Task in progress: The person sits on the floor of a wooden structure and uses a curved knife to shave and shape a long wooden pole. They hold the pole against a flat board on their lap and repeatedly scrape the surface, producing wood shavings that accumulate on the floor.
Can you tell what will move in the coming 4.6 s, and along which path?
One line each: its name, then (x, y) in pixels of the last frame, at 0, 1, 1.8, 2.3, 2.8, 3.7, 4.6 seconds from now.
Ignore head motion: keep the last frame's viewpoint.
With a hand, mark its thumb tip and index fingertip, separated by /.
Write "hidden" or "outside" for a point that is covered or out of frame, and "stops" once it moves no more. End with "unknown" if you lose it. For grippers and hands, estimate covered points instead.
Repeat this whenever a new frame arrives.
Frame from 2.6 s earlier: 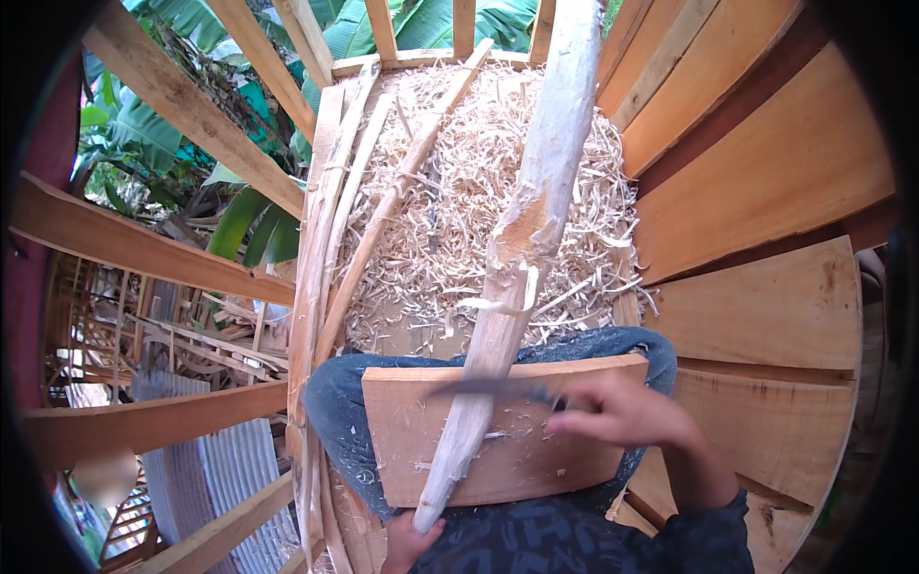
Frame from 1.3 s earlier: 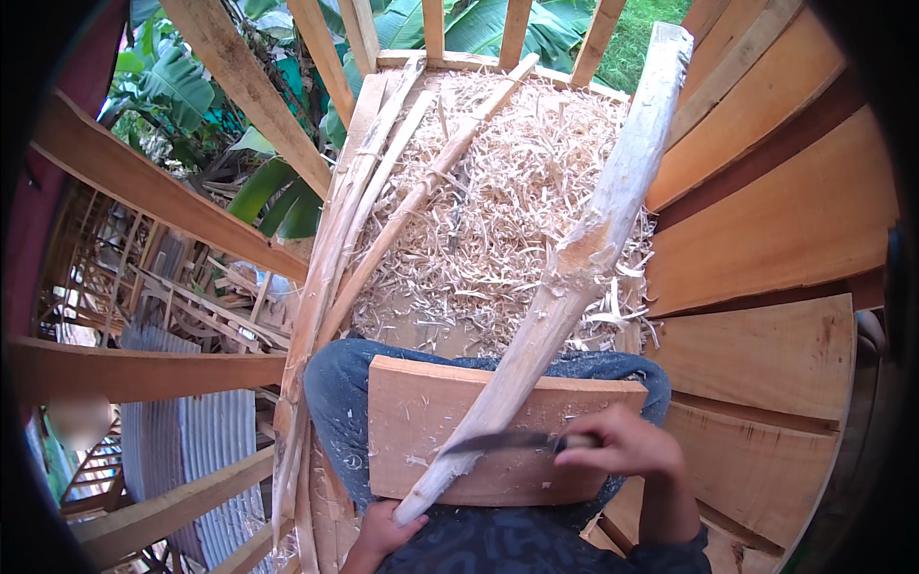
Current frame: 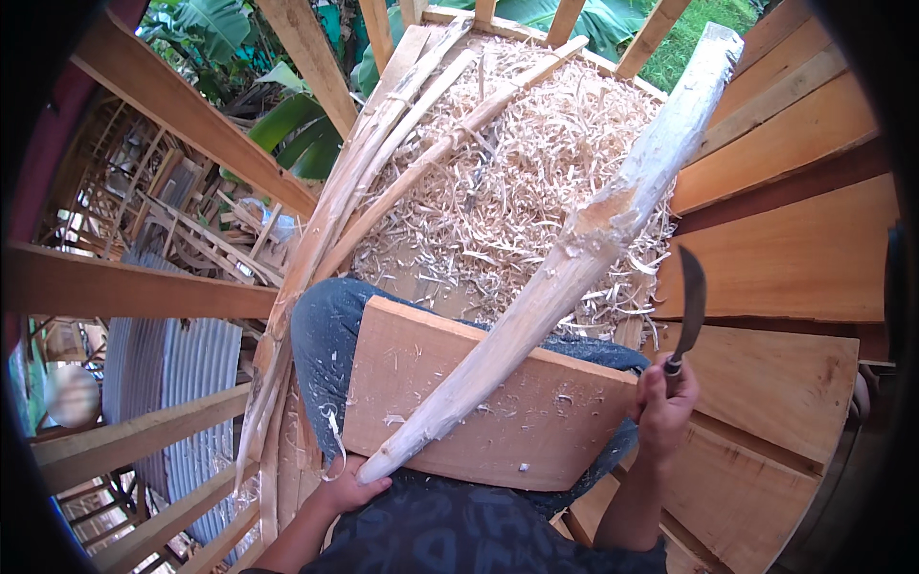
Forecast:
long pale wooden pole: (557, 287) (506, 307) (515, 318) (512, 330) (498, 341) (511, 340) (488, 342)
curved knife: (691, 327) (460, 437) (680, 329) (562, 406) (464, 441) (505, 415) (468, 442)
left hand: (388, 481)/(377, 471) (383, 495)/(383, 494) (385, 499)/(387, 492) (377, 498)/(370, 494) (381, 504)/(383, 490) (388, 505)/(385, 499) (379, 498)/(380, 492)
right hand: (660, 364)/(657, 375) (471, 456)/(507, 454) (658, 360)/(656, 393) (552, 422)/(572, 436) (469, 457)/(513, 466) (508, 429)/(556, 438) (509, 468)/(518, 455)

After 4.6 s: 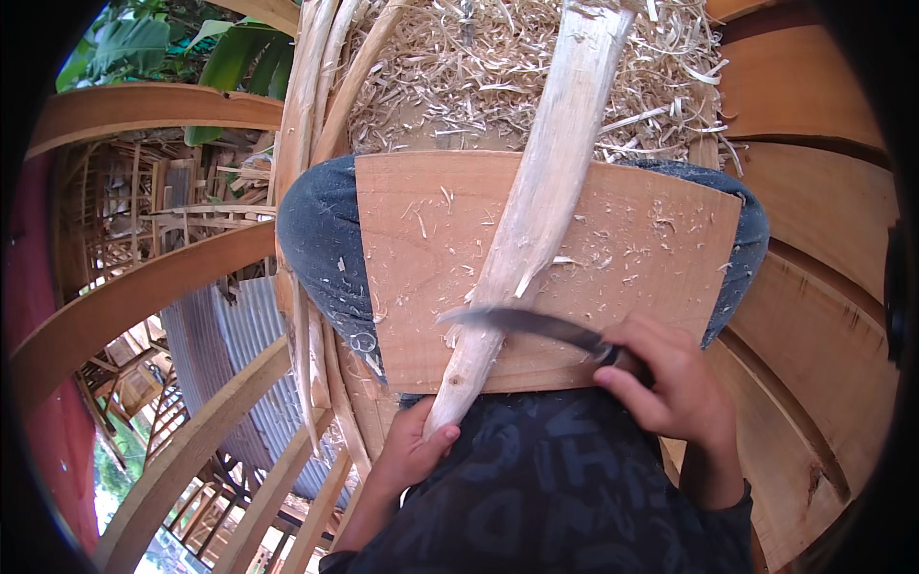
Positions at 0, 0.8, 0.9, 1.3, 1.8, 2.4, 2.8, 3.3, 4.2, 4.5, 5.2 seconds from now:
long pale wooden pole: (546, 187) (566, 189) (567, 188) (568, 189) (554, 190) (563, 189) (565, 188) (577, 190) (602, 207) (604, 207) (608, 218)
curved knife: (556, 330) (568, 304) (565, 296) (565, 307) (654, 247) (576, 304) (719, 219) (581, 320) (608, 281) (748, 206) (675, 250)
left hand: (458, 425)/(459, 412) (457, 429)/(459, 406) (460, 429)/(462, 407) (459, 428)/(461, 409) (459, 429)/(456, 419) (459, 428)/(459, 410) (461, 430)/(460, 410) (468, 430)/(464, 406) (480, 433)/(469, 408) (481, 433)/(469, 408) (493, 431)/(471, 413)
right hand: (617, 358)/(625, 336) (619, 358)/(621, 322) (615, 357)/(617, 320) (607, 367)/(605, 334) (635, 356)/(630, 346) (610, 385)/(604, 361) (675, 333)/(663, 311) (630, 367)/(625, 333) (643, 364)/(637, 332) (723, 294)/(710, 260) (667, 323)/(676, 297)

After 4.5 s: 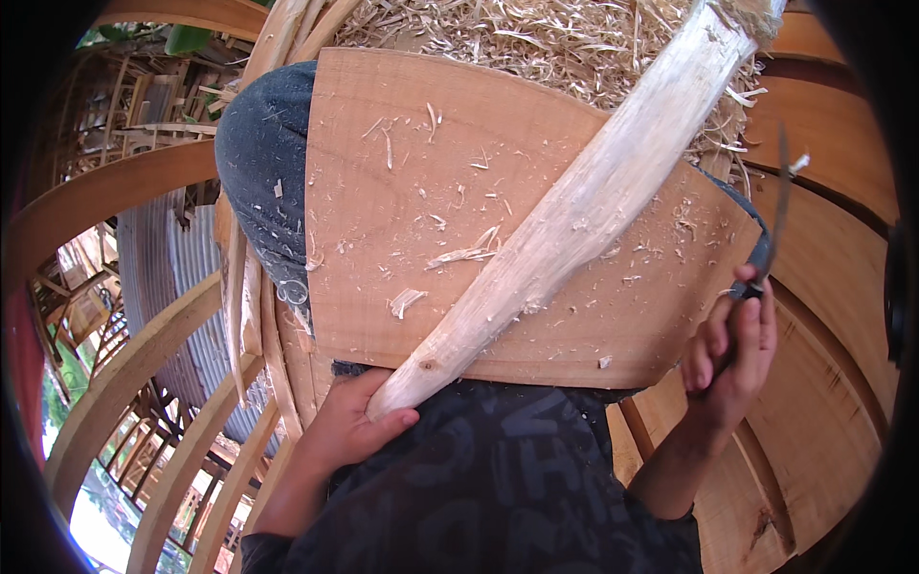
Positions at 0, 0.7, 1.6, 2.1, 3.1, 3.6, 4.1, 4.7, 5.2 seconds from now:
long pale wooden pole: (606, 189) (609, 202) (634, 234) (640, 241) (631, 233) (632, 230) (631, 225) (627, 207) (641, 210)
curved knife: (775, 237) (683, 257) (555, 338) (593, 338) (591, 329) (629, 302) (728, 240) (568, 320) (820, 245)
left hand: (418, 417)/(409, 384) (433, 418)/(410, 391) (400, 401)/(382, 385) (431, 432)/(406, 403) (439, 426)/(419, 407) (439, 427)/(424, 403) (437, 429)/(419, 403) (427, 428)/(410, 403) (418, 430)/(399, 404)
right hand: (727, 321)/(719, 279) (655, 336)/(672, 310) (573, 380)/(615, 366) (598, 363)/(646, 370) (596, 351)/(659, 360) (628, 328)/(686, 345) (724, 273)/(735, 314) (588, 342)/(651, 359) (811, 257)/(796, 309)

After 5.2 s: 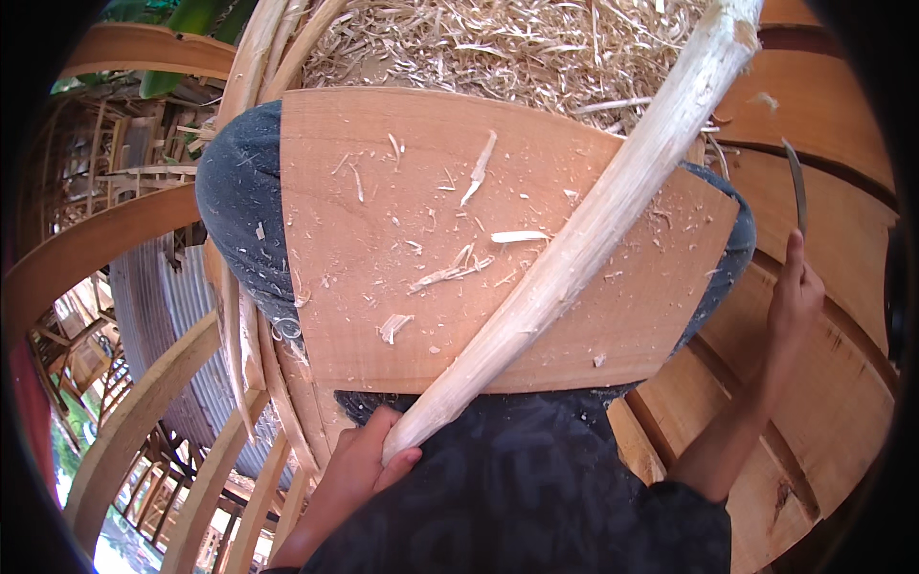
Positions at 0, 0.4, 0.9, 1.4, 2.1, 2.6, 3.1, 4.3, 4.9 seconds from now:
long pale wooden pole: (615, 204) (605, 207) (604, 191) (564, 182) (543, 156) (572, 126) (596, 118) (606, 139) (600, 155)
curved knife: (800, 208) (591, 291) (584, 284) (539, 326) (561, 272) (524, 342) (790, 181) (745, 197) (607, 244)
left hand: (424, 446)/(403, 424) (434, 438)/(410, 419) (433, 430)/(412, 411) (418, 429)/(406, 411) (406, 416)/(406, 417) (412, 407)/(412, 419) (421, 402)/(424, 419) (423, 407)/(424, 409) (426, 405)/(423, 409)
right hand: (793, 221)/(785, 275) (597, 316)/(657, 324) (589, 314)/(647, 327) (558, 348)/(622, 345) (611, 344)/(624, 305) (600, 393)/(583, 356) (769, 253)/(766, 226) (732, 223)/(735, 255) (621, 257)/(676, 270)

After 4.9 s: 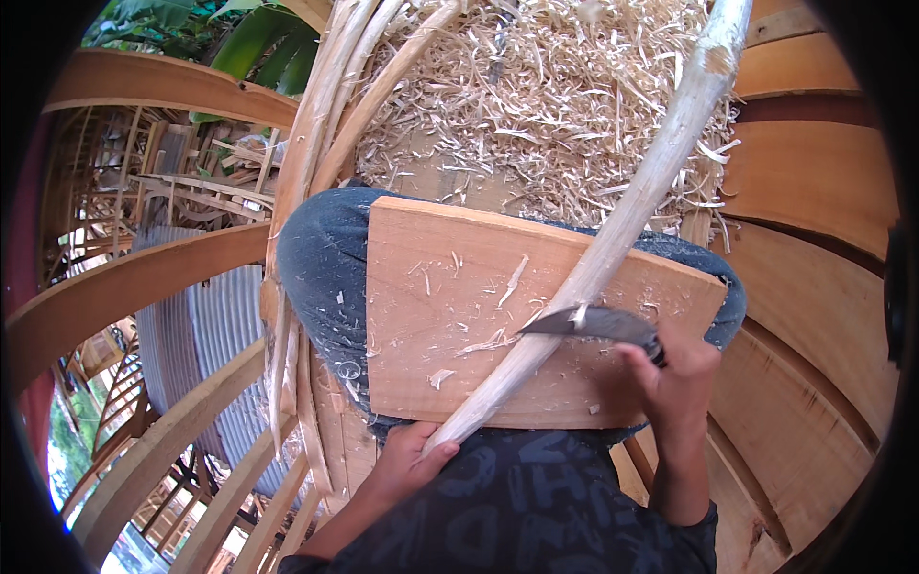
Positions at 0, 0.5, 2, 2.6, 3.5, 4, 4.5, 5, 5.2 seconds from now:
long pale wooden pole: (615, 241) (623, 254) (634, 226) (620, 272) (652, 245) (659, 236) (655, 233) (625, 226) (610, 225)
curved knife: (610, 324) (575, 354) (556, 380) (655, 302) (587, 364) (654, 323) (559, 387) (628, 312) (617, 323)
left hand: (455, 441)/(449, 444) (470, 437)/(464, 429) (471, 440)/(449, 429) (483, 433)/(466, 418) (481, 435)/(457, 426) (475, 440)/(454, 434) (472, 438)/(452, 433) (461, 435)/(439, 438) (458, 438)/(432, 443)
right hand: (619, 337)/(665, 345) (586, 374)/(617, 365) (568, 403)/(611, 402) (657, 327)/(677, 322) (598, 394)/(616, 385) (646, 365)/(667, 356) (597, 425)/(599, 392) (646, 371)/(655, 342) (631, 391)/(637, 361)

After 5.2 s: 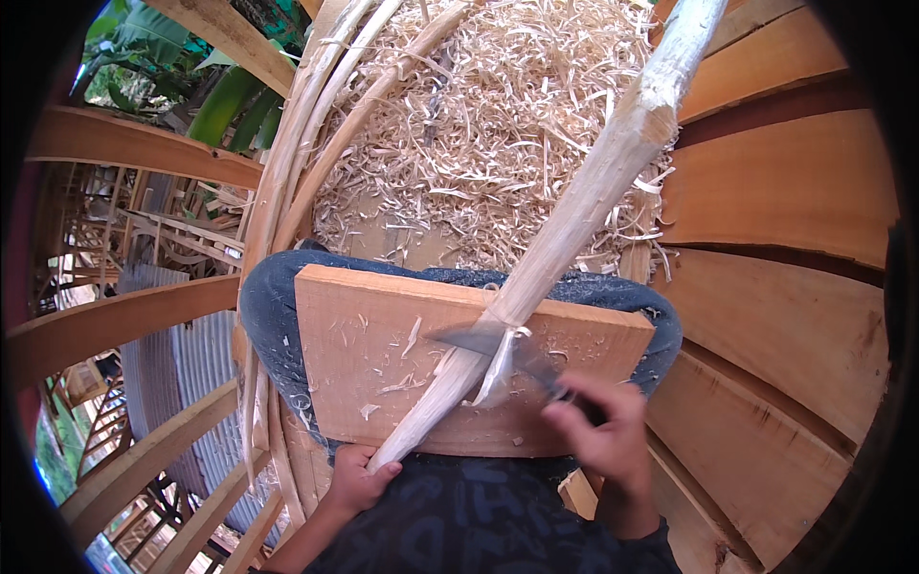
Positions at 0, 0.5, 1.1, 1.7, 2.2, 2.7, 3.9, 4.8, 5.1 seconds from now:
long pale wooden pole: (541, 268) (521, 269) (529, 267) (527, 266) (534, 268) (554, 268) (553, 262) (559, 261) (565, 258)
curved knife: (524, 359) (477, 401) (520, 353) (529, 336) (468, 411) (472, 418) (523, 356) (540, 339) (570, 317)
right hand: (542, 421)/(547, 393) (521, 437)/(522, 409) (535, 408)/(547, 382) (559, 390)/(572, 363) (517, 438)/(518, 409) (530, 441)/(529, 410) (549, 423)/(554, 387) (547, 421)/(569, 402) (597, 391)/(621, 376)

